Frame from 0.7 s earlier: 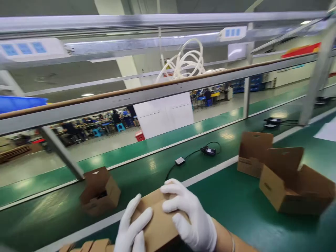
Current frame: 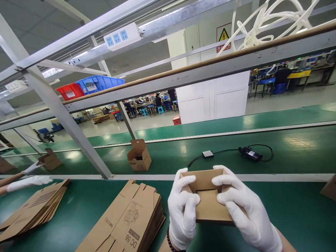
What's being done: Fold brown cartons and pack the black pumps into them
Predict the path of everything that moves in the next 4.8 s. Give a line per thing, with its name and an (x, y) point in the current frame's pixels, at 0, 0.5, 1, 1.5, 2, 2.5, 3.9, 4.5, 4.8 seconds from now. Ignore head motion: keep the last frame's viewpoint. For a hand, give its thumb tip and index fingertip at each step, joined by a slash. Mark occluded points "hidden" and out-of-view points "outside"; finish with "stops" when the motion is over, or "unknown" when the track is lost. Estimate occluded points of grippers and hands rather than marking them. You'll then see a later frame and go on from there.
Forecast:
brown carton: (206, 196) (208, 198) (211, 199) (212, 194) (173, 171) (179, 172) (198, 177) (190, 191) (188, 190)
left hand: (191, 195)/(197, 207) (192, 202)/(199, 209) (193, 210)/(190, 183) (222, 226)/(180, 170) (143, 169)/(142, 162) (148, 171)/(151, 162) (181, 172)/(182, 165) (176, 180)/(176, 179) (173, 173)/(165, 166)
right hand: (226, 198)/(224, 206) (228, 201)/(225, 207) (231, 202)/(226, 206) (235, 196)/(224, 174) (225, 164)/(222, 152) (214, 173)/(212, 163) (209, 176)/(211, 159) (209, 168)/(209, 162) (233, 160)/(235, 157)

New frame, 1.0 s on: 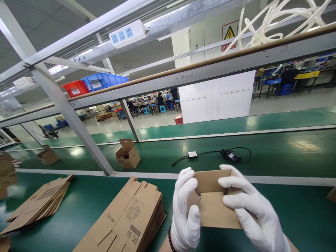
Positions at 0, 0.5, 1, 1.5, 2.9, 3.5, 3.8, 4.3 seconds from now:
brown carton: (214, 199) (215, 193) (176, 170) (181, 171) (201, 177) (191, 190) stops
left hand: (196, 208)/(193, 182) (225, 227)/(183, 168) (146, 167)/(145, 160) (150, 168)/(153, 160) (183, 171)/(184, 164) (178, 179)/(177, 178) (175, 172)/(167, 164) (183, 177)/(177, 168)
right hand: (235, 203)/(230, 206) (239, 197)/(228, 175) (229, 164)/(226, 152) (216, 173)/(215, 163) (212, 176)/(214, 159) (211, 168)/(212, 162) (235, 161)/(238, 158) (250, 162)/(248, 163)

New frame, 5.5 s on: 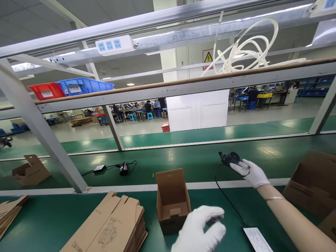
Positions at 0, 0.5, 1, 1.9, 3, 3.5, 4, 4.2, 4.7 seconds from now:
brown carton: (173, 201) (173, 201) (173, 201) (173, 201) (182, 203) (186, 201) (187, 203) (189, 201) (189, 209)
black pump with cable: (231, 160) hidden hidden hidden (142, 234) outside outside outside (170, 236)
left hand: (221, 223)/(221, 211) (201, 207)/(213, 193) outside/(203, 247) outside/(158, 209) (187, 232)/(169, 188) (200, 232)/(195, 218) (194, 235)/(190, 228) (195, 235)/(194, 222) (192, 236)/(188, 222)
right hand: (242, 159)/(234, 158) (239, 239)/(234, 243) outside (198, 228)/(189, 197) (170, 208)/(170, 201) unknown

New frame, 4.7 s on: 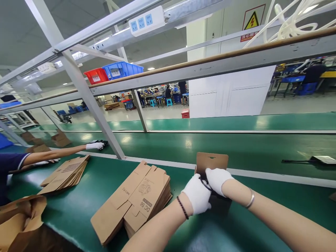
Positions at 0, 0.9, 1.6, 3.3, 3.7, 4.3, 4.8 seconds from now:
brown carton: (213, 182) (215, 179) (214, 180) (186, 134) stops
brown carton: (132, 202) (132, 202) (137, 197) (218, 185) (226, 188) (218, 174) (212, 174)
left hand: (212, 203)/(209, 193) (198, 186)/(198, 189) (155, 169)/(146, 163) (184, 160)/(190, 170) (186, 170)/(186, 178) (192, 168)/(194, 157) (200, 169)/(201, 174)
right hand: (210, 183)/(210, 176) (212, 190)/(210, 186) (224, 198)/(218, 194) (245, 172)/(237, 172) (240, 162)/(229, 156) (222, 174)/(212, 160) (224, 172)/(222, 155)

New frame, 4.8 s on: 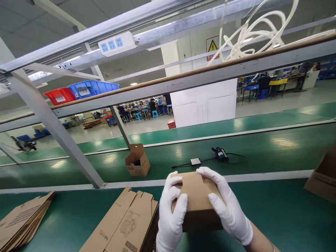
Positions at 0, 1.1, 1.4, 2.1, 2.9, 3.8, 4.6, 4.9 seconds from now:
brown carton: (195, 200) (196, 192) (167, 176) (167, 179) (158, 174) (191, 172) (184, 199) (184, 196)
left hand: (184, 191)/(187, 197) (188, 198)/(182, 180) (134, 179)/(142, 170) (132, 178)/(140, 169) (127, 179)/(130, 170) (165, 174)/(154, 163) (170, 186)/(161, 175) (184, 189)/(175, 172)
right hand: (210, 191)/(204, 171) (233, 179)/(216, 162) (212, 166)/(204, 158) (210, 181)/(205, 178) (217, 162)/(215, 161) (211, 173)/(207, 175) (202, 176)/(201, 171) (205, 181)/(206, 181)

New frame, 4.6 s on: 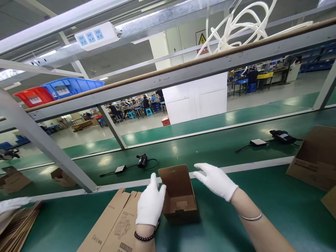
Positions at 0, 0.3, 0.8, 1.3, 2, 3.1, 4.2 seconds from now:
black pump with cable: (282, 137) (282, 137) (282, 137) (282, 137) (237, 152) hidden (185, 248)
left hand: (163, 184)/(155, 173) (176, 186)/(168, 170) (204, 232)/(201, 207) (203, 236)/(204, 207) (221, 249)/(212, 228) outside/(204, 206) (208, 233)/(187, 208)
right hand: (194, 172)/(194, 166) (198, 176)/(199, 176) (214, 157)/(216, 153) (230, 160)/(235, 166) (241, 150)/(245, 149) (251, 241)/outside (209, 236)/(195, 200)

